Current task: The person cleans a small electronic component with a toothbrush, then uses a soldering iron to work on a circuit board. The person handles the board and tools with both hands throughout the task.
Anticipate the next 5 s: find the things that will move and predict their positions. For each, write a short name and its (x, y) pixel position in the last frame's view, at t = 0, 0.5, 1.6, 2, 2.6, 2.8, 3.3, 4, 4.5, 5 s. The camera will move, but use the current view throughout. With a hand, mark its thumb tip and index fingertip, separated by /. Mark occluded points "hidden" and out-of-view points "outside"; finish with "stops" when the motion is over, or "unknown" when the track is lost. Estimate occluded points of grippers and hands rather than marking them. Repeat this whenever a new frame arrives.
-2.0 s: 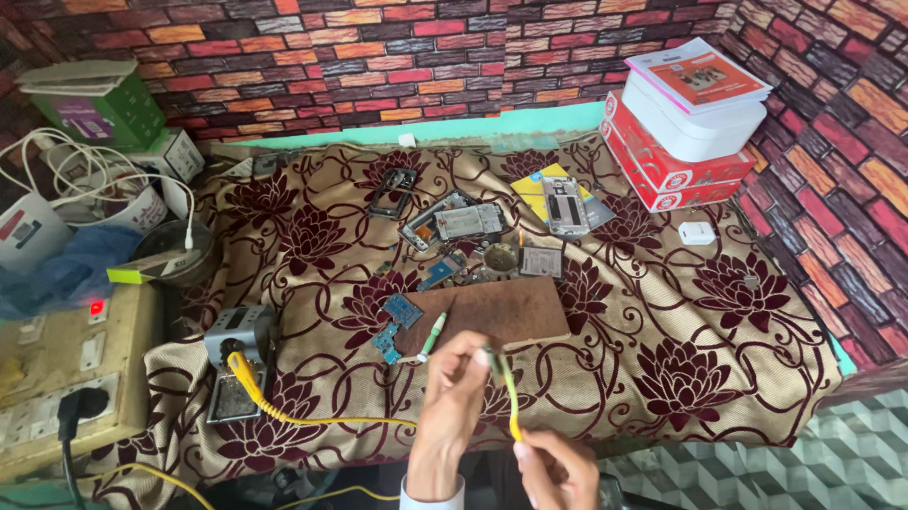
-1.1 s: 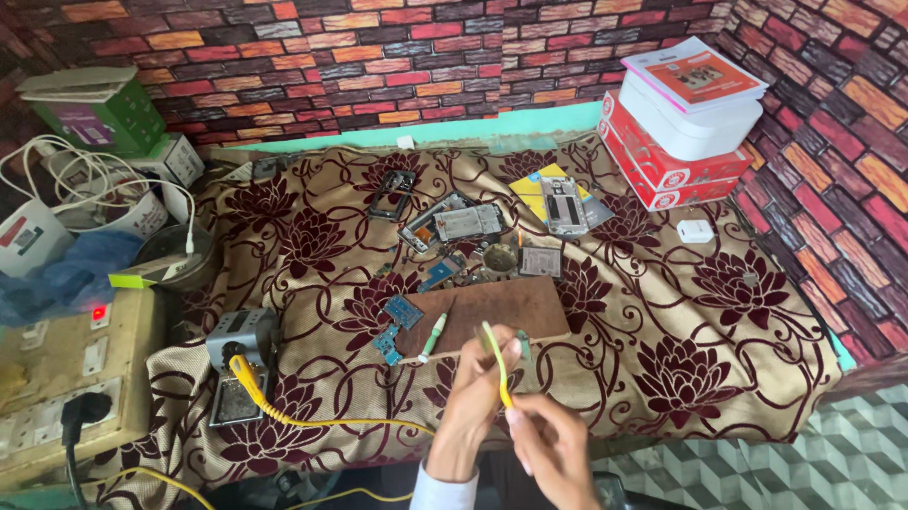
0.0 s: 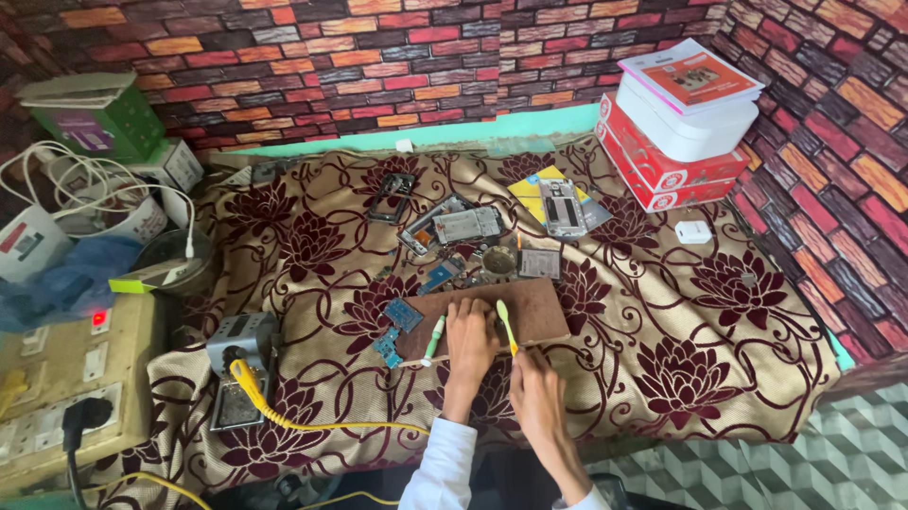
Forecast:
yellow toothbrush: (512, 341) (513, 339) (536, 339) (524, 297) (513, 289) (510, 293) (551, 308) (513, 351) (532, 342) (558, 333)
small green circuit board: hidden hidden (488, 311) (497, 314) (494, 328) (493, 324) stops
left hand: (489, 314)/(487, 312) (489, 314)/(487, 312) (485, 295)/(486, 299) (455, 287)/(482, 278) (455, 282)/(512, 265) (458, 279)/(519, 267) (462, 280)/(520, 274) (441, 284)/(515, 267) (442, 281)/(518, 268) (441, 282)/(505, 256)
right hand: (520, 365)/(516, 360) (521, 364)/(518, 357) (541, 362)/(538, 354) (503, 324)/(513, 322) (500, 323)/(503, 307) (501, 320)/(505, 305) (534, 321)/(538, 317) (524, 363)/(527, 371) (545, 354)/(550, 366) (534, 347)/(548, 353)

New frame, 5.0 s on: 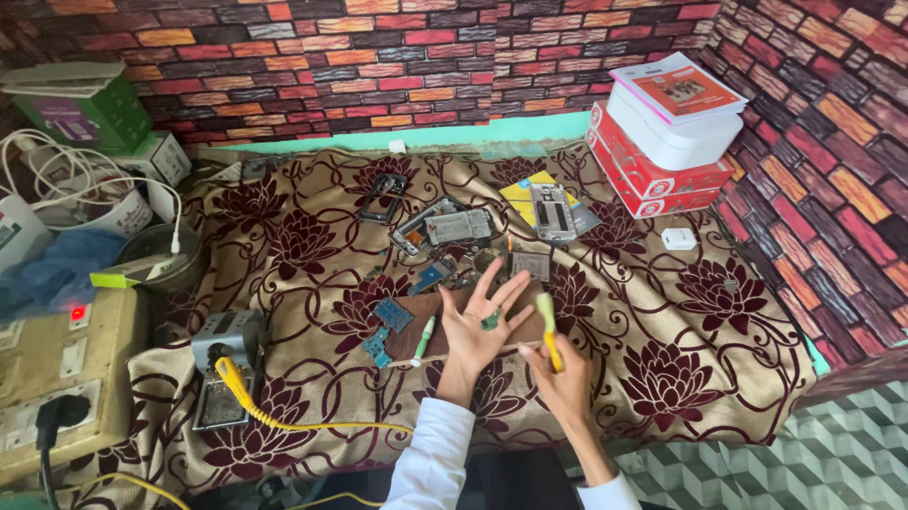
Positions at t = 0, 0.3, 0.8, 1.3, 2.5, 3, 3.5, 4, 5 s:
yellow toothbrush: (549, 336) (510, 315) (494, 327) (487, 332) (528, 347) (507, 355) (527, 345) (504, 357) (518, 350)
left hand: (435, 283)/(499, 258) (440, 283)/(492, 253) (443, 279)/(502, 252) (442, 281)/(510, 261) (448, 281)/(515, 262) (446, 272)/(515, 256) (446, 279)/(519, 267) stops
right hand: (526, 349)/(539, 355) (498, 330)/(506, 318) (489, 338)/(491, 319) (502, 336)/(496, 318) (540, 363)/(543, 364) (520, 377)/(524, 376) (539, 362)/(543, 356) (518, 379)/(517, 380) (528, 376)/(533, 376)

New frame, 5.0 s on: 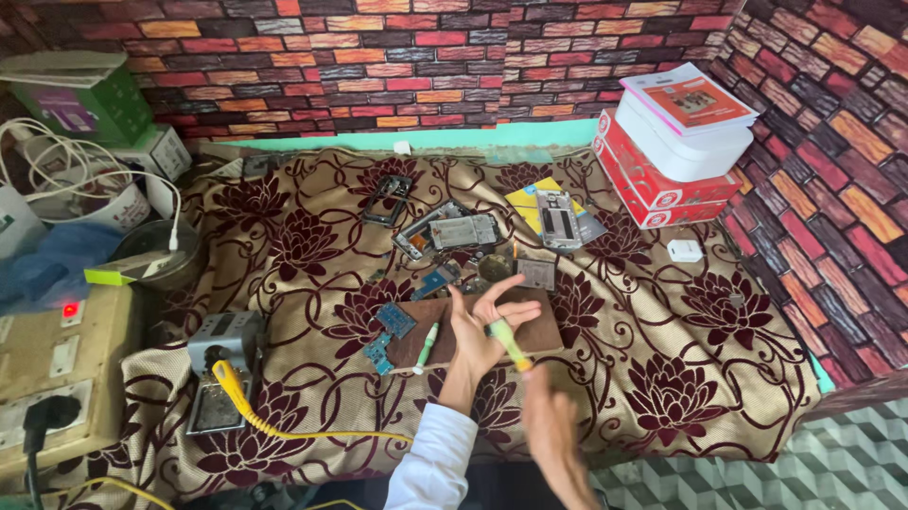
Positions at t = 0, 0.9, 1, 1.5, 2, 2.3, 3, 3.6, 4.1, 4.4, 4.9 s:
yellow toothbrush: (519, 358) (523, 352) (502, 364) (513, 336) (492, 319) (523, 309) (529, 344) (505, 363) (524, 357) (529, 361) (510, 370)
right hand: (529, 385)/(533, 385) (532, 370)/(536, 371) (512, 385)/(515, 380) (507, 352)/(513, 340) (492, 341)/(500, 318) (516, 329)/(512, 323) (532, 361)/(529, 360) (519, 380)/(518, 380) (537, 382)/(538, 385) (540, 381)/(542, 382) (522, 391)/(527, 393)

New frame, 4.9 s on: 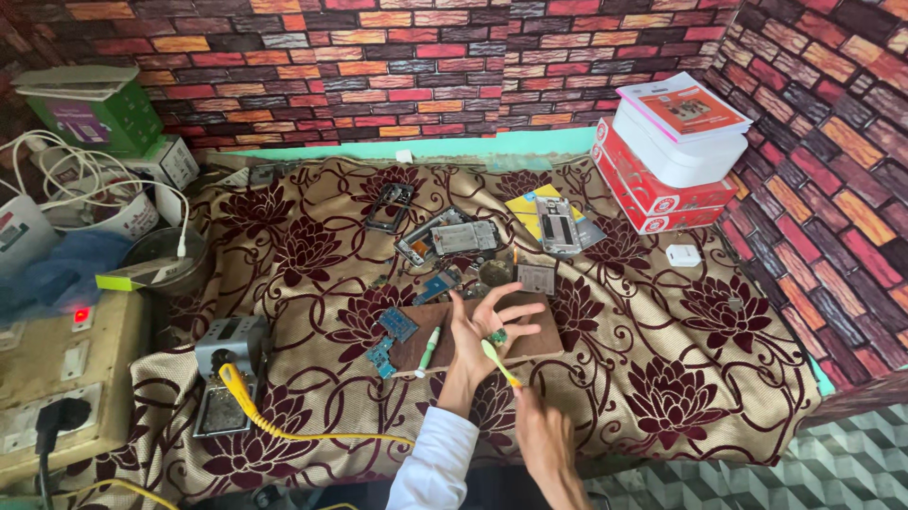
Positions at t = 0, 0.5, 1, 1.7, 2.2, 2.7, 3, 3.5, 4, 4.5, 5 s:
yellow toothbrush: (508, 375) (526, 363) (518, 369) (497, 332) (504, 335) (515, 347) (494, 331) (486, 336) (485, 350) (520, 358) (524, 351)
small green circuit board: (498, 337) (494, 338) (496, 335) (495, 330) (495, 326) (489, 324) (494, 324) (490, 322) stops
right hand: (520, 396)/(525, 398) (539, 383)/(541, 381) (529, 384)/(528, 387) (512, 336)/(502, 328) (503, 334)/(504, 323) (509, 360)/(525, 359) (508, 340)/(505, 326) (510, 339)/(497, 317) (519, 346)/(495, 322) (524, 378)/(529, 370) (543, 370)/(539, 354)

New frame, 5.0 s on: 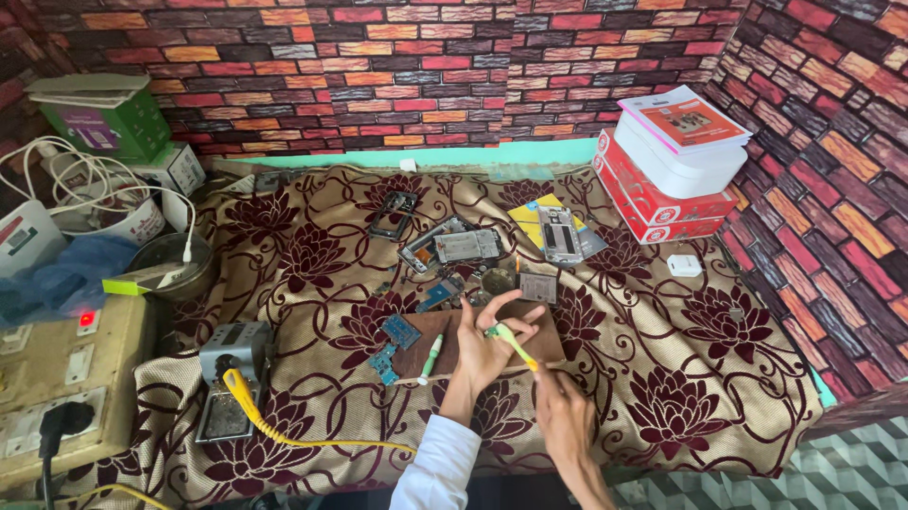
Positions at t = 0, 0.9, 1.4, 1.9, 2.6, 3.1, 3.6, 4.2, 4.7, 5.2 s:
yellow toothbrush: (528, 360) (505, 370) (509, 366) (529, 358) (518, 313) (515, 313) (514, 321) (515, 324) (516, 323) (522, 316)
right hand: (546, 380)/(543, 363) (520, 394)/(515, 376) (523, 392)/(521, 376) (511, 380)/(530, 366) (510, 340)/(508, 327) (501, 340)/(503, 331) (502, 340)/(513, 318) (496, 348)/(507, 339) (499, 342)/(499, 332) (499, 340)/(515, 328)

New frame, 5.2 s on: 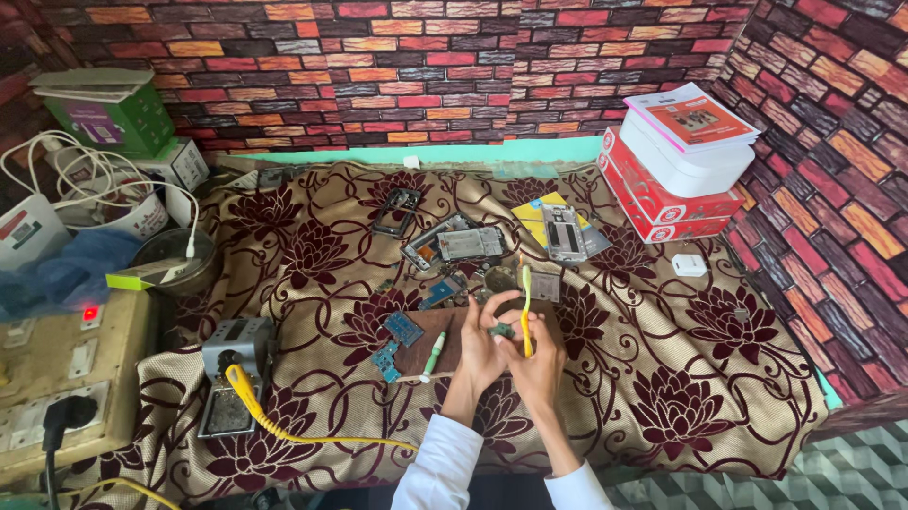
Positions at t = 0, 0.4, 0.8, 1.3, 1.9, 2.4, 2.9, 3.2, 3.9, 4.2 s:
yellow toothbrush: (525, 315) (529, 319) (527, 317) (521, 323) (506, 366) (509, 362) (528, 352) (529, 348) (525, 350) (522, 356)
left hand: (468, 297)/(516, 294) (475, 295)/(523, 294) (473, 294)/(522, 289) (476, 297)/(523, 296) (467, 294)/(513, 294) (476, 296)/(523, 303) (480, 298)/(526, 304) (480, 297)/(526, 303) (479, 295)/(528, 305) (485, 294)/(535, 307)
right hand: (502, 339)/(519, 327) (508, 340)/(515, 328) (505, 340)/(519, 328) (516, 337)/(520, 329) (515, 380)/(517, 387) (518, 380)/(521, 384) (538, 365)/(541, 376) (538, 367)/(541, 374) stops

